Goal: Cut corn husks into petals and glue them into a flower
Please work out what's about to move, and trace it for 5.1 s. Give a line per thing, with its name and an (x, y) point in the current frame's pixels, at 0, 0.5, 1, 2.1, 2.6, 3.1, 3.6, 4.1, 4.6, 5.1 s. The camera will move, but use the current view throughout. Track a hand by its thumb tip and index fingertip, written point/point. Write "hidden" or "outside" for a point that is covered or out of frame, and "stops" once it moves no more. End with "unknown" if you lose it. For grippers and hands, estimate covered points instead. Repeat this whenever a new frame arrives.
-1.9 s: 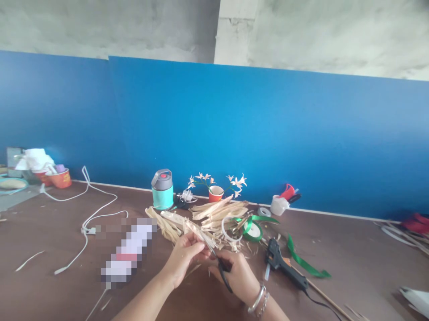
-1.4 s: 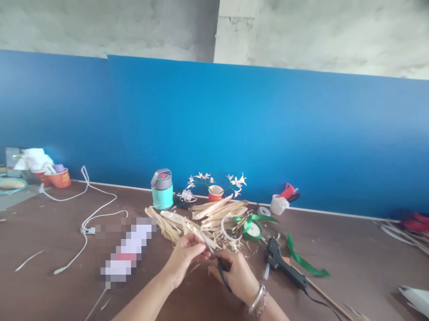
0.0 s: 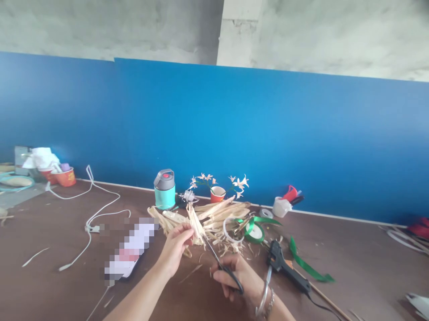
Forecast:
black-handled scissors: (220, 265) (219, 266) (219, 265) (222, 260) (222, 260) (221, 259) (235, 246) (235, 246) (234, 246) (232, 249)
narrow corn husk piece: (195, 224) (198, 226) (199, 225) (183, 220) (186, 227) (186, 230) (208, 240) (192, 219) (179, 224) hidden
left hand: (195, 230)/(194, 233) (198, 232)/(195, 242) (200, 234)/(196, 242) (185, 222)/(183, 223) (184, 225)/(184, 219) (183, 237)/(191, 230) (199, 247)/(206, 235) (190, 229)/(192, 226) (183, 227)/(183, 229) (191, 235)/(190, 241)
right hand: (213, 275)/(212, 275) (211, 277)/(211, 277) (211, 277)/(211, 278) (212, 265)/(214, 266) (212, 266)/(214, 266) (212, 266)/(213, 267) (225, 246)/(223, 240) (225, 247)/(224, 242) (224, 249)/(222, 244) (222, 249)/(221, 250)

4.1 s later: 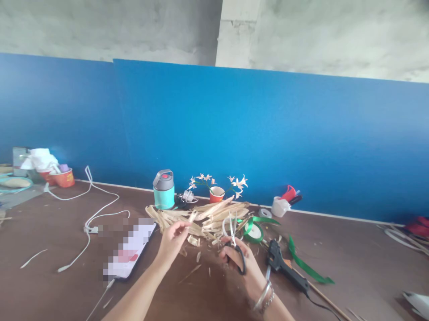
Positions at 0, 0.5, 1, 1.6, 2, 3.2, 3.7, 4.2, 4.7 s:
narrow corn husk piece: (191, 219) (178, 224) hidden hidden hidden hidden hidden hidden hidden
broad pointed corn husk: (178, 218) (178, 218) (178, 218) (178, 218) (178, 218) (183, 222) (182, 205) (196, 191) (182, 185)
left hand: (189, 229)/(192, 226) (183, 227)/(182, 230) (190, 235)/(189, 241) (187, 230)/(186, 234) (191, 228)/(197, 221) (186, 220)/(193, 222) (191, 207)/(195, 211) (192, 192)/(192, 192) (181, 184)/(177, 188)
right hand: (224, 247)/(223, 242) (223, 249)/(222, 244) (221, 248)/(220, 250) (221, 248)/(220, 249) (230, 241)/(229, 241) (228, 243)/(227, 241) stops

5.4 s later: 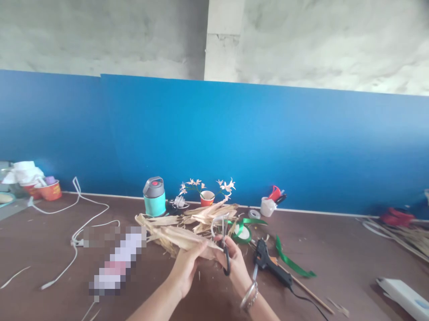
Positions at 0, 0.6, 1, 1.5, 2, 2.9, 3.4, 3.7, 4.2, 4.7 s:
black-handled scissors: (225, 248) (222, 250) (203, 268) (204, 264) (206, 259) (220, 250) (204, 266) stops
broad pointed corn husk: (189, 241) (179, 245) (167, 241) (168, 244) (172, 244) (191, 238) (172, 226) stops
left hand: (207, 242)/(209, 240) (205, 247)/(208, 243) (187, 233)/(187, 234) (190, 234)/(188, 236) (193, 238)/(193, 243) (204, 244)/(207, 241) (187, 230)/(187, 230) (190, 232)/(189, 234) stops
right hand: (212, 251)/(217, 242) (209, 252)/(214, 242) (192, 275)/(191, 267) (191, 264)/(197, 274) (194, 261)/(199, 268) (208, 251)/(211, 246) (193, 270)/(194, 268) (191, 271)/(192, 271) stops

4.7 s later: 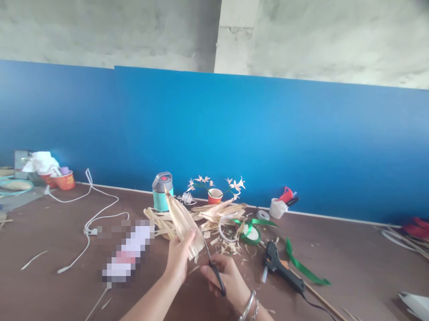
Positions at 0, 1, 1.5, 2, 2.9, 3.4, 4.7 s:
black-handled scissors: (212, 264) (213, 265) (216, 266) (217, 267) stops
right hand: (200, 267)/(203, 270) (200, 271)/(204, 270) (202, 273)/(207, 273) (206, 277)/(209, 276) stops

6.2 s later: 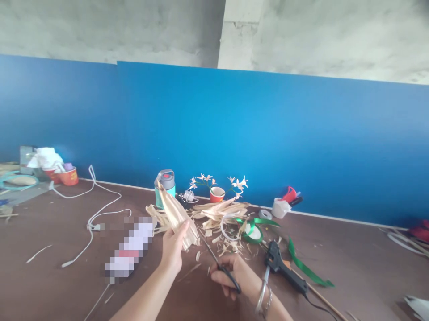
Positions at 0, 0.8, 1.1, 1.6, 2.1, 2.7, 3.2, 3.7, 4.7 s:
broad pointed corn husk: (177, 217) (190, 219) (191, 220) (192, 220) (177, 218) (178, 223) (178, 223) (177, 224) (182, 221)
left hand: (190, 222)/(189, 222) (200, 228)/(199, 227) (200, 229)/(200, 229) (200, 229)/(199, 228) (191, 222)/(191, 222) (195, 226)/(195, 229) (195, 227)/(194, 233) (194, 227)/(194, 228) (197, 227)/(198, 230)

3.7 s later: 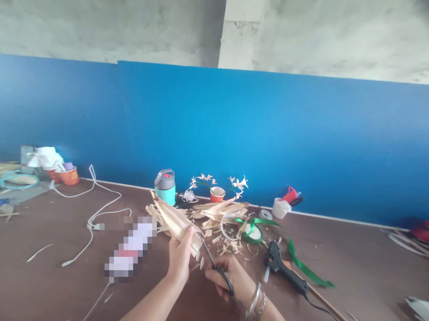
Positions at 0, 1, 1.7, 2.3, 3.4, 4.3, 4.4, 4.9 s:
broad pointed corn husk: (177, 224) (182, 221) stops

